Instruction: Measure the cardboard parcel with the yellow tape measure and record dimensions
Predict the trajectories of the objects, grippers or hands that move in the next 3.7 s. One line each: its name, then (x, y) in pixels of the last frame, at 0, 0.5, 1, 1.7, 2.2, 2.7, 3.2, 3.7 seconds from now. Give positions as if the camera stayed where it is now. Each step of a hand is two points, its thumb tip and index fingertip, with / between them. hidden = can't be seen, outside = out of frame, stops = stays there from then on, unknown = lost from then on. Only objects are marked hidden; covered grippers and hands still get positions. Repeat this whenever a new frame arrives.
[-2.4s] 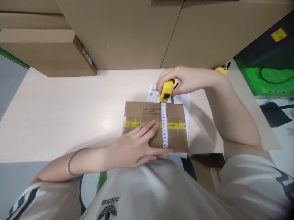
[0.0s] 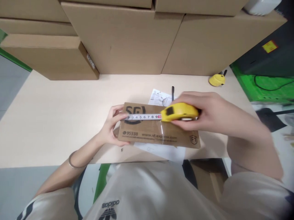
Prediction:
small cardboard parcel with yellow tape: (159, 125) (159, 124) (156, 122) (152, 132) stops
yellow tape measure with black strap: (180, 112) (221, 114) (213, 110) (193, 101) (159, 128) stops
black pen: (173, 95) (173, 95) (173, 95) (173, 95) (173, 95) (173, 96) (196, 107) (193, 105)
left hand: (128, 147)/(126, 115) (128, 150)/(126, 117) (126, 146)/(122, 112) (122, 114)/(124, 101) (131, 109)/(135, 109) (130, 108)/(135, 109) (128, 109)/(135, 110) (127, 109)/(135, 110)
right hand: (173, 122)/(172, 114) (209, 126)/(207, 115) unknown

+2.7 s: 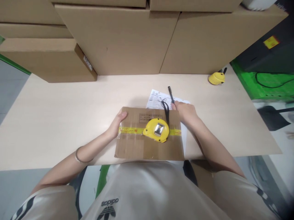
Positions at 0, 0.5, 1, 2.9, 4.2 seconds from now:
black pen: (172, 97) (194, 107) (192, 105) (193, 106) (172, 101)
left hand: (128, 110)/(133, 110) (125, 111)/(133, 111) (125, 111)/(133, 111) (124, 111)/(132, 113) (126, 125)/(131, 115)
right hand: (171, 104)/(174, 109) (169, 105)/(176, 105) (168, 105)/(166, 102) (168, 105)/(168, 102) (149, 141)/(155, 110)

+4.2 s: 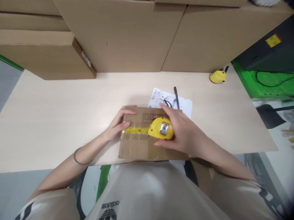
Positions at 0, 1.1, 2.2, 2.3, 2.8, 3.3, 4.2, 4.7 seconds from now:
yellow tape measure with black strap: (161, 128) (135, 128) (144, 124) (128, 126) (185, 164) (175, 127) (172, 133) (169, 98)
left hand: (129, 124)/(134, 114) (125, 124)/(133, 119) (119, 116)/(133, 118) (116, 112)/(131, 118) (151, 152)/(162, 136) (156, 165)/(159, 147) (155, 173)/(168, 156) (155, 170)/(168, 157)
right hand: (153, 141)/(158, 109) (130, 134)/(122, 122) (138, 131)/(131, 118) (125, 132)/(115, 124) (185, 169)/(178, 163) (178, 132)/(169, 137) (176, 135)/(164, 138) (171, 102)/(163, 100)

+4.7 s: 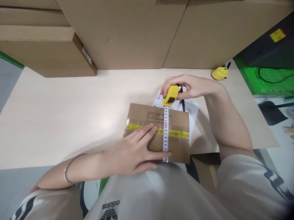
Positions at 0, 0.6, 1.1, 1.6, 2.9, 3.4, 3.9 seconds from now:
small cardboard parcel with yellow tape: (157, 132) (157, 132) (164, 127) (163, 114) (163, 114) (153, 126) (149, 131)
yellow tape measure with black strap: (171, 95) (207, 135) (250, 121) hidden (187, 101) (168, 106) (157, 124)
left hand: (157, 166)/(170, 153) (133, 137)/(138, 128) (123, 121)/(126, 97) (134, 139)/(129, 110) (132, 140)/(122, 103) (116, 105)/(125, 103) (125, 108)/(130, 107)
right hand: (173, 99)/(164, 96) (199, 142)/(199, 129) (242, 121)/(228, 128) unknown

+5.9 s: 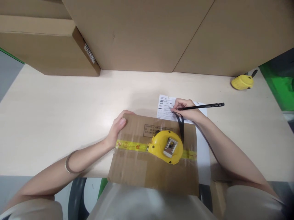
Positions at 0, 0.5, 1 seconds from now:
black pen: (199, 107) (198, 108) (177, 104)
right hand: (167, 111)/(176, 111) (167, 112)/(176, 110) (170, 106)/(187, 113)

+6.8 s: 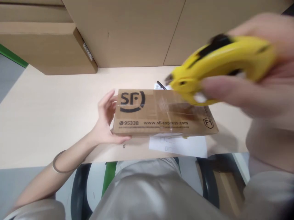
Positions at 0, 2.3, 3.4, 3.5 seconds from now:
small cardboard parcel with yellow tape: (164, 113) (154, 125) stops
black pen: (162, 86) (162, 86) (192, 78) (192, 79)
left hand: (130, 143)/(113, 95) (126, 103)/(130, 103) (120, 105)/(130, 100) (120, 106)/(130, 101)

